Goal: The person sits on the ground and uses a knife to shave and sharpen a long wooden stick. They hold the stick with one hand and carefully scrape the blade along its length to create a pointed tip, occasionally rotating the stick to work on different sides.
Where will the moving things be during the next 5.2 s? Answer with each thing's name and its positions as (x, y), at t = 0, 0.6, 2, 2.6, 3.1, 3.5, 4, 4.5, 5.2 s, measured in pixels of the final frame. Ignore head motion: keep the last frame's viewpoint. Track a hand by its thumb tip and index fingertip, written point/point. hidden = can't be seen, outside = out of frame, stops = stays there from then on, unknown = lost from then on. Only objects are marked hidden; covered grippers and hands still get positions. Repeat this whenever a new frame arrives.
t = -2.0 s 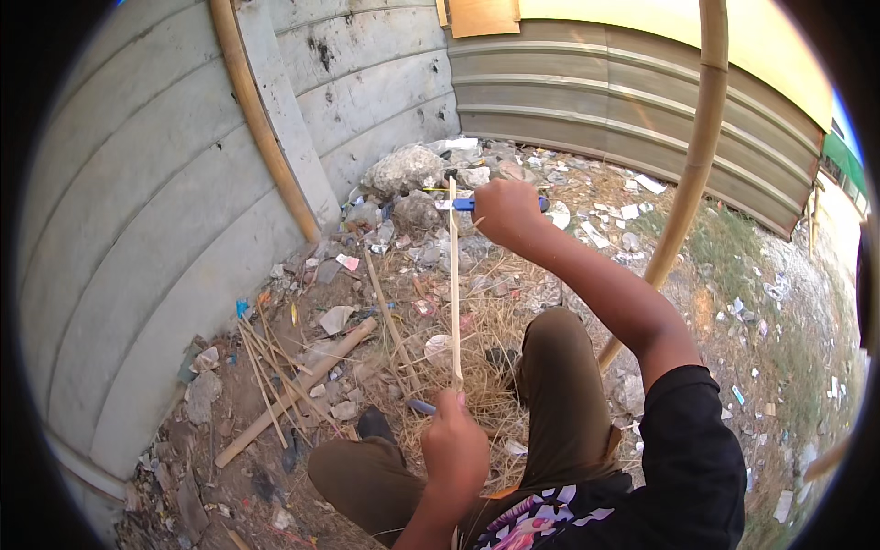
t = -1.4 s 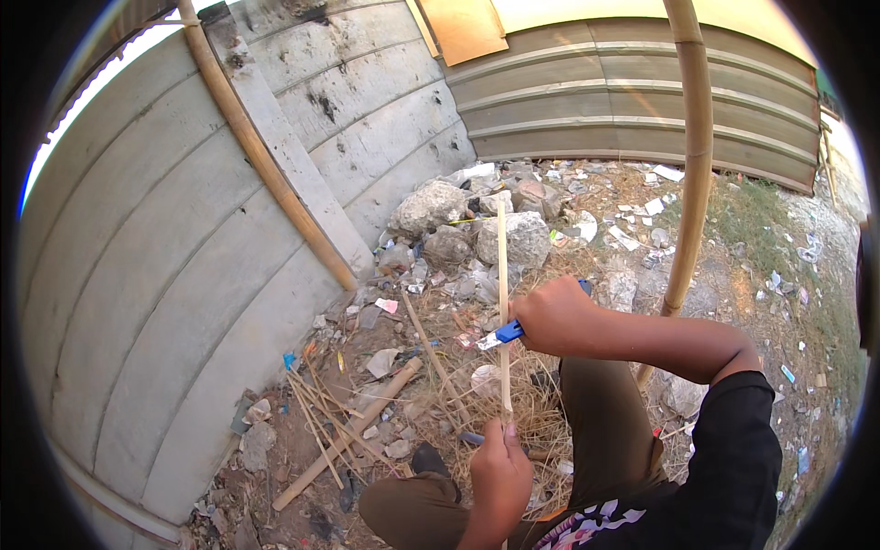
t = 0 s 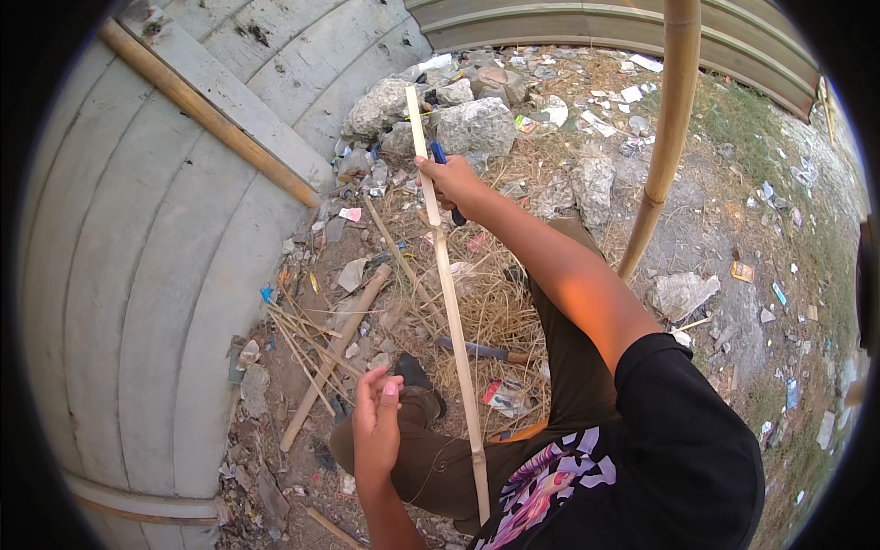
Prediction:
thin pale bamboo strip: (451, 302) (367, 288) (394, 288) (419, 232) (419, 221) (410, 223) (445, 204) (410, 236) (401, 264)
blue utility knife: (441, 165) (404, 256) (404, 221) (441, 166) (436, 168) (421, 188) (466, 128) (420, 203) (414, 234)
left hand: (393, 381)/(389, 365) (391, 328)/(410, 342) (431, 342)/(448, 350) (431, 356)/(429, 368) (384, 358)/(353, 346) (439, 322)/(433, 308) (550, 394)/(554, 384) (452, 325)/(440, 308) (433, 328)/(454, 339)
right hand: (418, 161)/(422, 183) (395, 259)/(415, 258) (383, 234)/(408, 249) (411, 168)/(411, 184) (414, 173)/(417, 191) (401, 186)/(408, 203) (450, 129)/(451, 146) (393, 206)/(394, 231) (419, 235)/(429, 228)

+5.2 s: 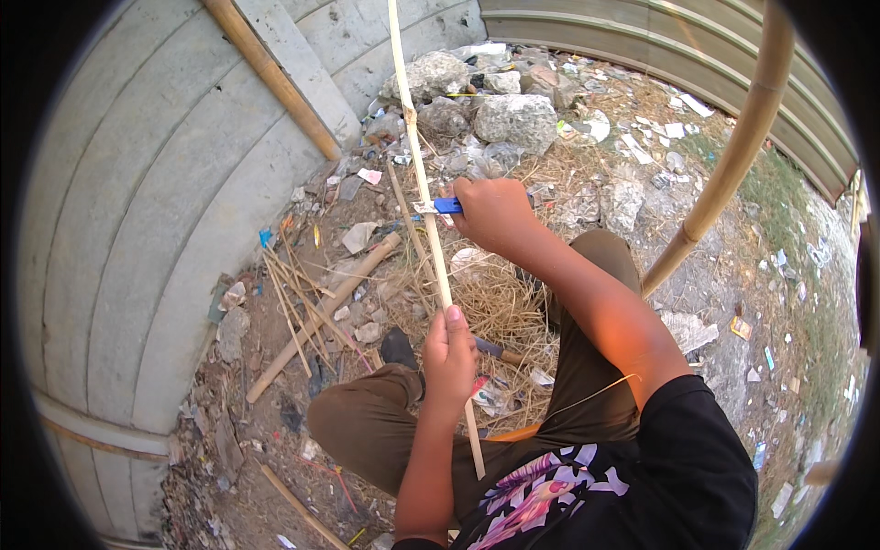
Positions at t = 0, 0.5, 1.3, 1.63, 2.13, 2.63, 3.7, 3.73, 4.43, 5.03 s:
thin pale bamboo strip: (432, 234) (436, 250) (409, 237) (384, 247) (487, 236) (403, 253) (318, 318) (311, 326) (297, 277) (331, 279)
blue utility knife: (451, 206) (454, 204) (487, 181) (459, 246) (530, 129) (484, 222) (484, 391) stops
machete with wooden handle: (488, 348) (488, 348) (488, 348) (488, 348) (488, 348) (488, 348) (478, 339) (473, 338) (478, 256) (435, 320)
left hand: (450, 308)/(468, 325) (455, 343)/(456, 357) (440, 338)/(455, 359) (422, 333)/(444, 360) (494, 345)/(508, 378) (421, 291)/(446, 295) (249, 333)/(326, 292) (242, 342)/(320, 291) (297, 268)/(311, 271) (312, 281)/(350, 284)
right hand: (454, 209)/(466, 204) (454, 202)/(460, 200) (472, 192)/(482, 198) (440, 224)/(454, 228) (486, 137)/(490, 148) (482, 240)/(492, 241) (516, 359)/(521, 354) (515, 352)/(521, 349) (514, 295)/(523, 304) (472, 354)/(486, 363)

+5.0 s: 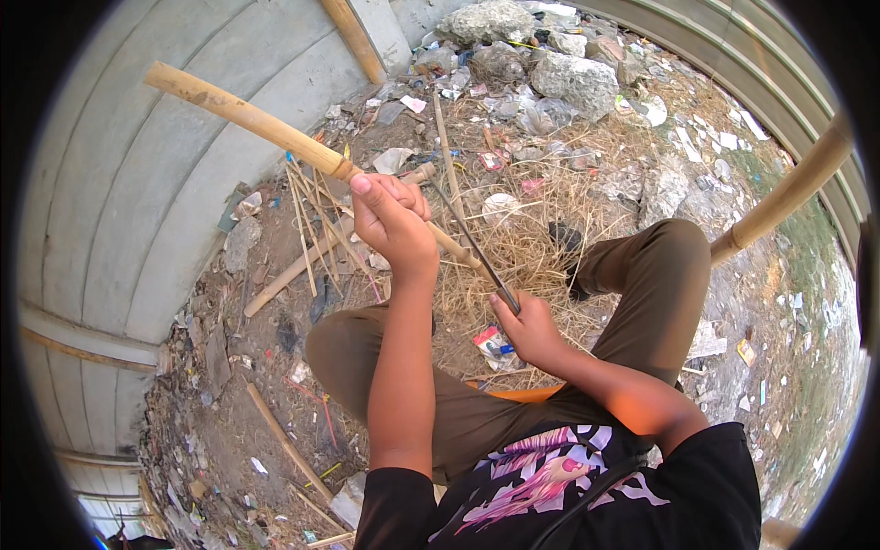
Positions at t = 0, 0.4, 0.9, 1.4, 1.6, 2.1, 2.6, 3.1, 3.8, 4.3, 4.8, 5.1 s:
thin pale bamboo strip: (371, 186) (365, 195) (366, 193) (367, 187) (369, 190) (370, 192) (373, 186) (372, 183) (379, 175) (373, 176) (376, 175) (388, 171)
machete with wooden handle: (478, 252) (483, 202) (499, 181) (529, 185) (494, 284) (485, 286) (587, 175) (515, 195) (481, 180) (491, 239) (500, 288) (465, 175)
left hand: (350, 183)/(389, 196) (343, 192)/(383, 203) (353, 183)/(388, 200) (353, 177)/(387, 195) (351, 172)/(384, 190) (352, 178)/(382, 195) (356, 176)/(392, 195) (353, 175)/(388, 194) (369, 161)/(400, 182) (365, 160)/(396, 178) (370, 159)/(398, 180) (381, 159)/(407, 179)
right hand: (498, 300)/(508, 313) (509, 294)/(518, 307) (522, 301)/(531, 313) (535, 319)/(543, 331) (515, 335)/(523, 346) (516, 326)/(525, 337) (573, 286)/(572, 308) (551, 278)/(565, 307) (512, 294)/(528, 311) (535, 300)/(542, 326) (530, 312)/(545, 327) (521, 296)/(537, 308)

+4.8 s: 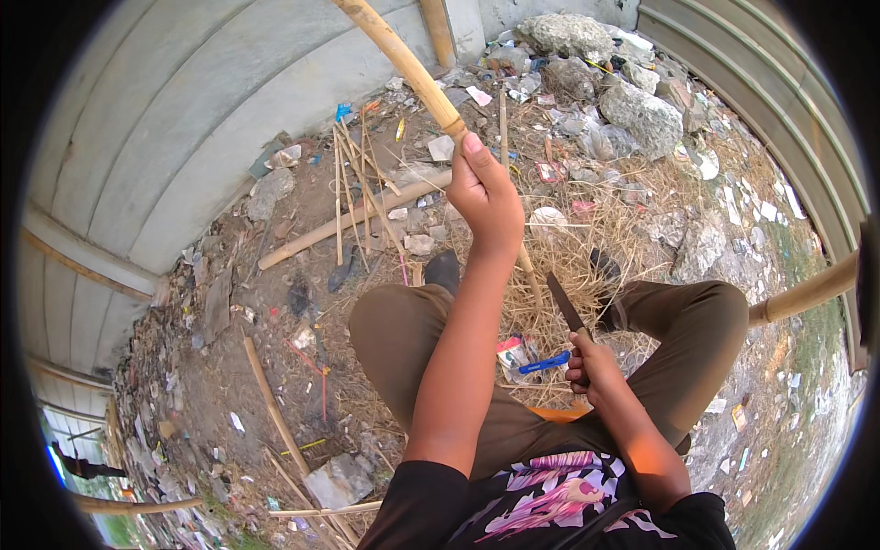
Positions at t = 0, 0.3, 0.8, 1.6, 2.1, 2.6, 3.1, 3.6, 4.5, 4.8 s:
thin pale bamboo strip: (472, 158) (486, 158) (477, 159) (481, 159) (474, 163) (480, 158) (498, 153) (467, 147) (508, 157) (497, 169)
machete with wooden handle: (567, 308) (594, 192) (565, 285) (563, 303) (554, 339) (569, 295) (582, 296) (680, 235) (736, 200) (538, 310)
left hand: (473, 139)/(491, 170) (484, 143)/(501, 172) (475, 144)/(493, 173) (481, 139)/(495, 170) (475, 136)/(494, 165) (467, 132)/(499, 135) (505, 131)/(501, 142) (475, 133)/(462, 145) (512, 133)/(510, 147) (475, 140)/(501, 177)
right hand: (570, 334)/(581, 352) (582, 320)/(592, 335) (576, 332)/(581, 350) (569, 346)/(579, 358) (545, 354)/(552, 369) (582, 350)/(585, 353) (644, 396)/(627, 424) (752, 328)/(709, 362) (650, 301)/(641, 325) (543, 364)/(553, 375)

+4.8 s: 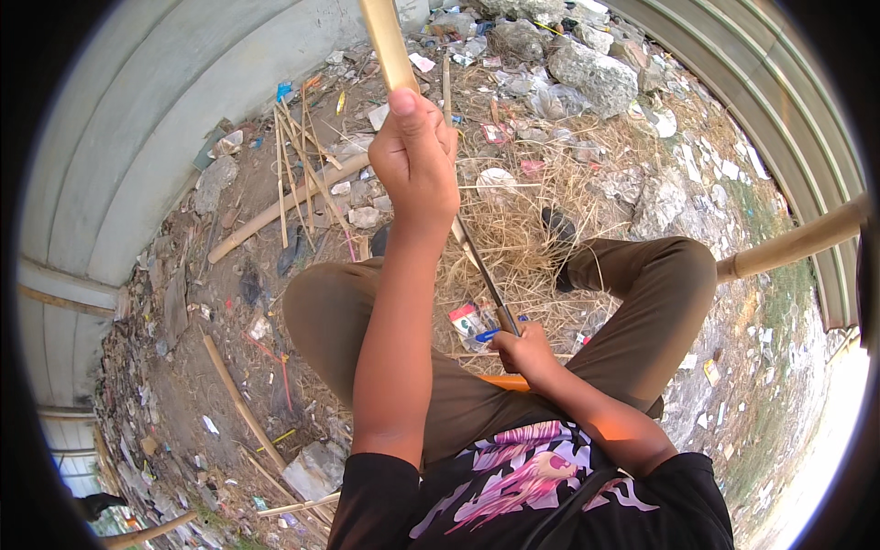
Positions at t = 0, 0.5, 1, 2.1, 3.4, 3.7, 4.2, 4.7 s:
thin pale bamboo strip: (415, 124) (417, 110) (410, 116) (409, 118) (404, 110) (359, 128) (410, 124) (406, 121)
machete with wooden handle: (485, 275) (576, 234) (670, 242) (668, 194) (563, 214) (530, 281) (634, 195) (590, 187)
left hand: (384, 93)/(424, 133) (387, 77)/(432, 132) (383, 85)/(426, 131) (379, 93)/(421, 140) (375, 86)/(416, 140) (289, 106)/(358, 145) (332, 93)/(389, 142) (316, 91)/(381, 136)
right hand: (496, 331)/(508, 342) (515, 332)/(533, 352) (524, 338)/(540, 357) (567, 340)/(579, 358) (514, 322)/(525, 337) (510, 320)/(516, 326) (515, 318)/(529, 332) (536, 301)/(544, 316)

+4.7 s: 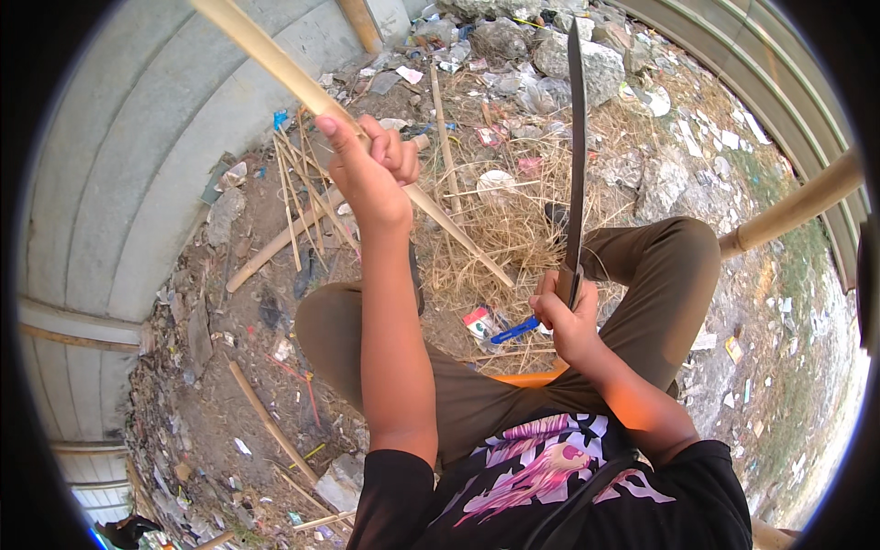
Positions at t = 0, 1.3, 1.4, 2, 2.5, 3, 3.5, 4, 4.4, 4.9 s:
thin pale bamboo strip: (369, 148) (246, 216) (284, 203) stops
machete with wooden handle: (577, 179) (470, 240) (479, 239) (462, 256) (478, 245) (492, 242) (398, 238) (375, 275) (426, 212) (534, 188)
rough tan bamboo slat: hidden (378, 407) (378, 407) (402, 384) (368, 325) (363, 319) (324, 267) (331, 230) (338, 254) (367, 338)
left hand: (292, 131)/(360, 160) (292, 240)/(306, 239) (368, 222)/(373, 219) (419, 399)/(413, 405) (397, 385)/(390, 387) (361, 345)/(366, 346) (347, 328)/(346, 323) (351, 320)/(351, 313) (340, 386)/(351, 376) (366, 387)/(369, 388)
right hand: (536, 298)/(546, 313) (478, 327)/(494, 341) (478, 323)/(493, 340) (465, 325)/(478, 337) (478, 312)/(486, 323) (487, 310)/(493, 323) (469, 349)/(489, 350) (469, 345)/(495, 339) (494, 298)/(526, 296) (544, 258)/(544, 281)

